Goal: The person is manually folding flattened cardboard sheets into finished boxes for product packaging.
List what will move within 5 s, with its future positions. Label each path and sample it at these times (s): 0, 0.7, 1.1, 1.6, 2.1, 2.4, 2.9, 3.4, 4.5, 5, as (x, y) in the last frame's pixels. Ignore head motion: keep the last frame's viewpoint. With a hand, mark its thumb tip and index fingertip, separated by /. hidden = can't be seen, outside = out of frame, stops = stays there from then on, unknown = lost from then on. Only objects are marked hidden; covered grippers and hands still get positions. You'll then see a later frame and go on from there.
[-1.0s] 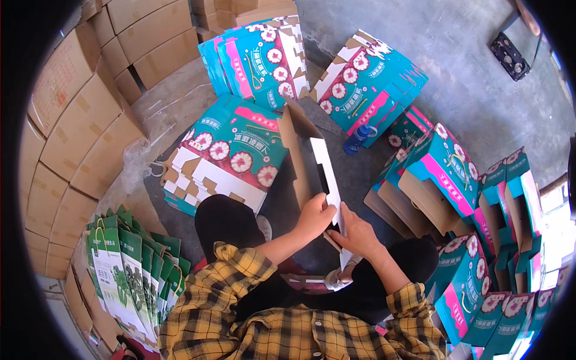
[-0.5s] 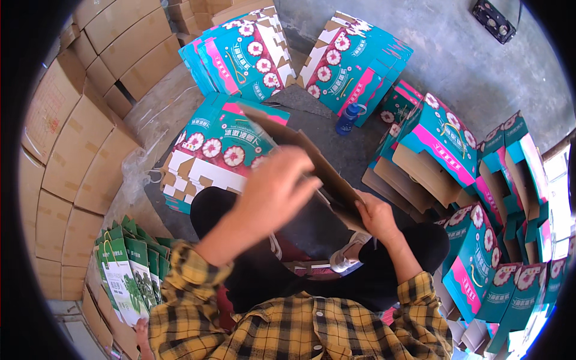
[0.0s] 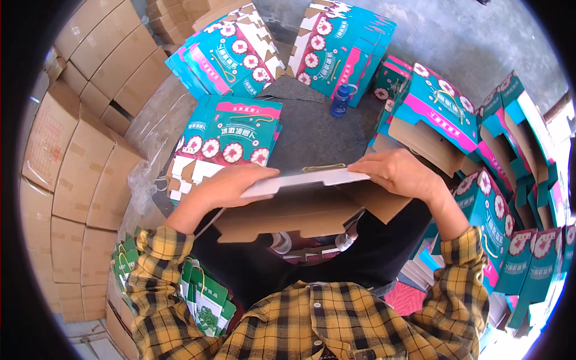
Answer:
teal and pink cardboard gift box: (297, 200) (309, 166) (324, 163) (328, 158) (331, 156) (330, 161) (327, 160) (332, 161) (327, 164) (321, 164)
left hand: (264, 195)/(272, 173) (305, 164)/(304, 161) (321, 173)/(316, 173) (315, 170)/(308, 146) (303, 194)/(309, 167) (307, 209)/(315, 179) (310, 211)/(316, 180) (317, 216)/(320, 184) (339, 214)/(335, 194) (299, 202)/(304, 190)
right hand: (367, 172)/(356, 165) (353, 146)/(363, 129) (321, 163)/(332, 151) (341, 149)/(342, 147) (354, 130)/(354, 133) (351, 129)/(352, 130) (347, 126)/(347, 122) (345, 108)/(344, 95) (360, 124)/(354, 122) (375, 149)/(380, 152)

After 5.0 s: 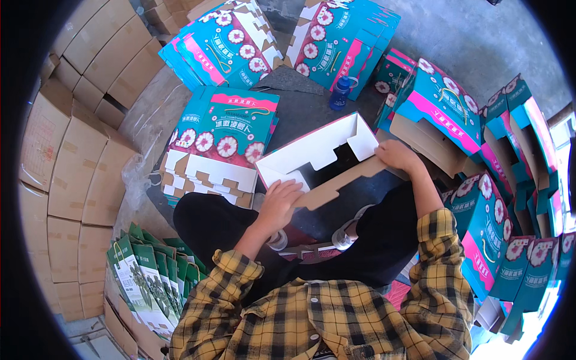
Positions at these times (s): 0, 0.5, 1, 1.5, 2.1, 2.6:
left hand: (296, 201)/(302, 189) (304, 184)/(298, 173) (302, 186)/(290, 168) (311, 194)/(306, 172) (312, 196)/(308, 179) (276, 173)/(260, 158)
right hand: (377, 147)/(381, 150) (375, 137)/(378, 140) (363, 152)/(372, 144) (350, 169)/(343, 142) (350, 173)/(345, 156) (363, 139)/(371, 127)

